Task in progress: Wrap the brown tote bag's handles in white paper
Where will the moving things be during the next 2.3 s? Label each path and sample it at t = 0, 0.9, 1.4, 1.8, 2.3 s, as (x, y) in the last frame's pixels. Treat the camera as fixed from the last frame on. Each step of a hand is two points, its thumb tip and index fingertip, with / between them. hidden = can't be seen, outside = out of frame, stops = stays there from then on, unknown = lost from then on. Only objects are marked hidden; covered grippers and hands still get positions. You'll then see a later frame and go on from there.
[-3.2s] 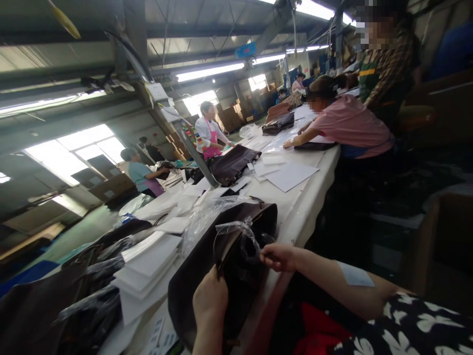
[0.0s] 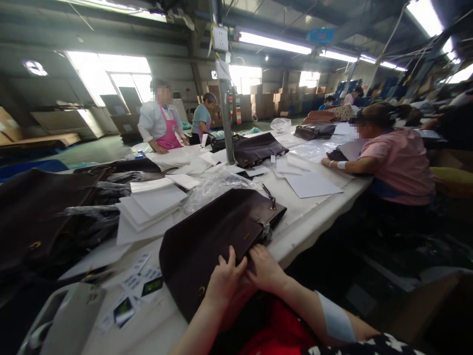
dark brown leather tote bag: (214, 242) (228, 239) (228, 241) (222, 240) (214, 237)
left hand: (232, 269)/(244, 259) (195, 314)/(186, 289) (181, 318)/(163, 304) (181, 296)/(164, 284) (179, 298)/(161, 288)
right hand: (244, 269)/(242, 254) (237, 281)/(229, 256) (237, 282)/(228, 253) (231, 276)/(226, 247) (224, 278)/(225, 246)

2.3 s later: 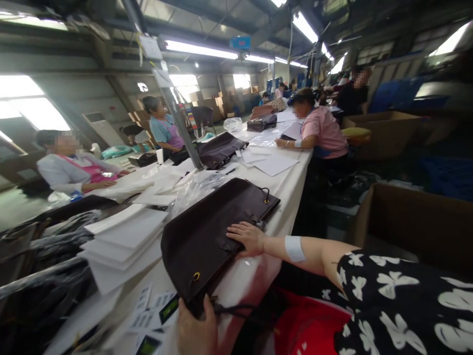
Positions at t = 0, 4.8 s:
dark brown leather tote bag: (214, 232) (232, 222)
left hand: (203, 295)/(179, 301) (212, 304)/(224, 318)
right hand: (236, 260)/(227, 235) (211, 289)/(201, 265)

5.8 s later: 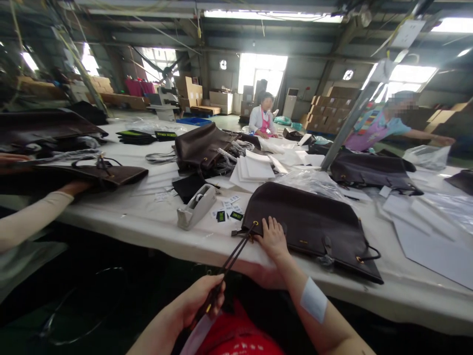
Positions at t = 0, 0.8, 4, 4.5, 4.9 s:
left hand: (225, 274)/(223, 291) (225, 281)/(223, 303) unknown
right hand: (256, 235)/(264, 220) (248, 233)/(243, 225) (247, 238)/(250, 223) (246, 233)/(244, 224) unknown

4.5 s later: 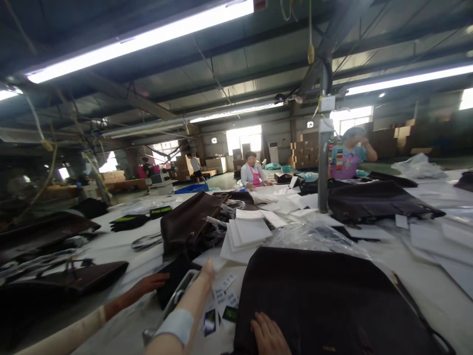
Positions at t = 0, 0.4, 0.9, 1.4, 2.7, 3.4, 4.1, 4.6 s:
dark brown leather tote bag: (325, 306) (325, 306) (325, 306) (325, 306) (308, 319) (315, 316) (321, 313) (329, 310)
white wrapping paper sheet: hidden hidden (215, 227) outside outside outside outside outside

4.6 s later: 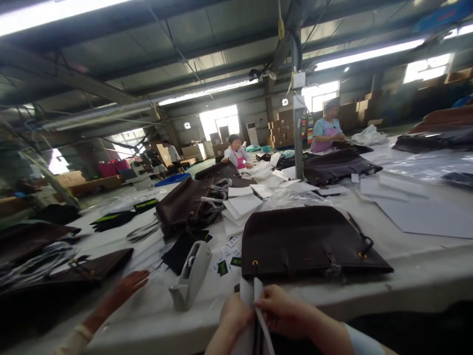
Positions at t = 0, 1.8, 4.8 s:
white wrapping paper sheet: (251, 316) (248, 333) (267, 338)
right hand: (254, 303)/(261, 310) (263, 339)/(253, 309) (259, 290)/(267, 296)

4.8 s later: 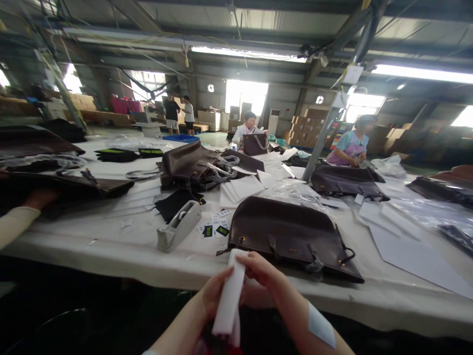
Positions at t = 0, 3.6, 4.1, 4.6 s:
dark brown leather tote bag: (290, 235) hidden (277, 224) (277, 224)
white wrapping paper sheet: (231, 294) hidden (220, 283) (221, 283)
right hand: (236, 257)/(240, 264) (204, 249)/(202, 256) (235, 252)/(238, 260) (227, 249)/(239, 261)

